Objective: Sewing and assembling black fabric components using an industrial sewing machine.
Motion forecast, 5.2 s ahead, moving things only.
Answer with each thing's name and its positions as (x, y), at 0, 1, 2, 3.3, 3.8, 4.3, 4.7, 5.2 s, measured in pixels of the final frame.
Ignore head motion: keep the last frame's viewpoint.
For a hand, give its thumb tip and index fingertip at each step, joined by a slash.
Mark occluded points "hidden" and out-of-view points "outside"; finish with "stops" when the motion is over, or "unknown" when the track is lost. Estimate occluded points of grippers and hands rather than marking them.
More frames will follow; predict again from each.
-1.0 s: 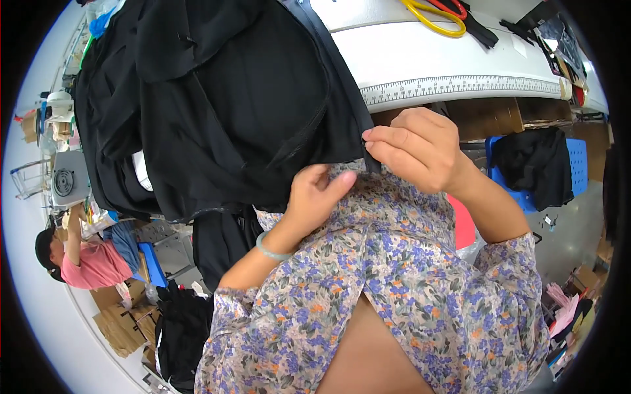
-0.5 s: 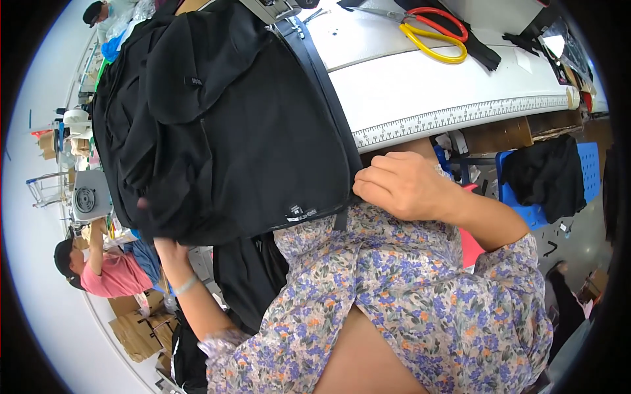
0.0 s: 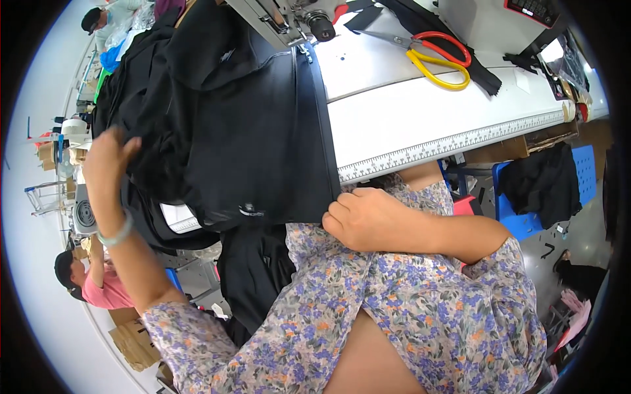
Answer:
black garment with zipper: (227, 123) (244, 125) (231, 134) (233, 119) (216, 106) (218, 108) (215, 104) (216, 101)
left hand: (149, 126)/(140, 120) (305, 115)/(322, 97) (312, 118)/(328, 104) (322, 126)/(331, 110) (309, 89)/(317, 81) (324, 127)/(329, 111) (320, 107)/(327, 100) (325, 109)/(325, 99)
right hand: (347, 222)/(345, 215) (359, 255)/(363, 246) (365, 221)/(367, 210) (371, 193)/(357, 180) (349, 138)/(343, 129) (356, 139)/(345, 131) (352, 123)/(343, 117) (353, 102)/(340, 98)

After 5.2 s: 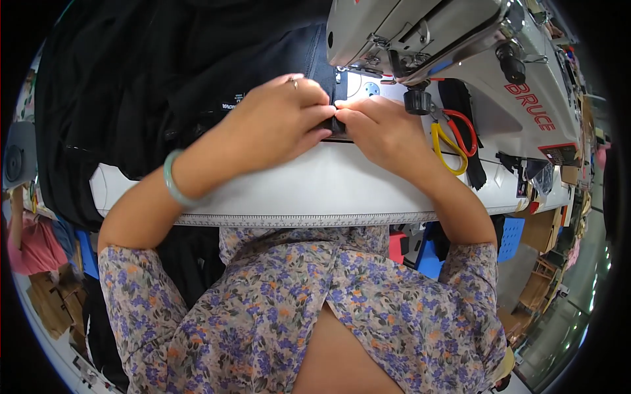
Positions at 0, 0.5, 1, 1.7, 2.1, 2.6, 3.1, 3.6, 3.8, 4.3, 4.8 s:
black garment with zipper: (182, 64) (181, 71) (177, 78) (187, 61) (183, 58) (181, 57) (186, 55) (184, 55) (181, 51) (167, 62) (156, 58)
left hand: (322, 125)/(327, 113) (308, 128)/(325, 119) (308, 126)/(320, 118) (316, 127)/(325, 116) (316, 105)/(326, 99) (309, 101)/(323, 93) (311, 104)/(327, 94) (310, 92)/(321, 86) (308, 90)/(320, 84) (302, 85)/(309, 85) (299, 72)/(301, 74)
right hand: (352, 125)/(342, 117) (360, 116)/(352, 109) (355, 125)/(346, 117) (353, 134)/(345, 122) (357, 113)/(348, 101) (369, 119)/(349, 101) (371, 125)/(344, 100) (367, 113)/(344, 92) (365, 112)/(344, 91) (362, 109)/(351, 91) (357, 92)/(355, 82)

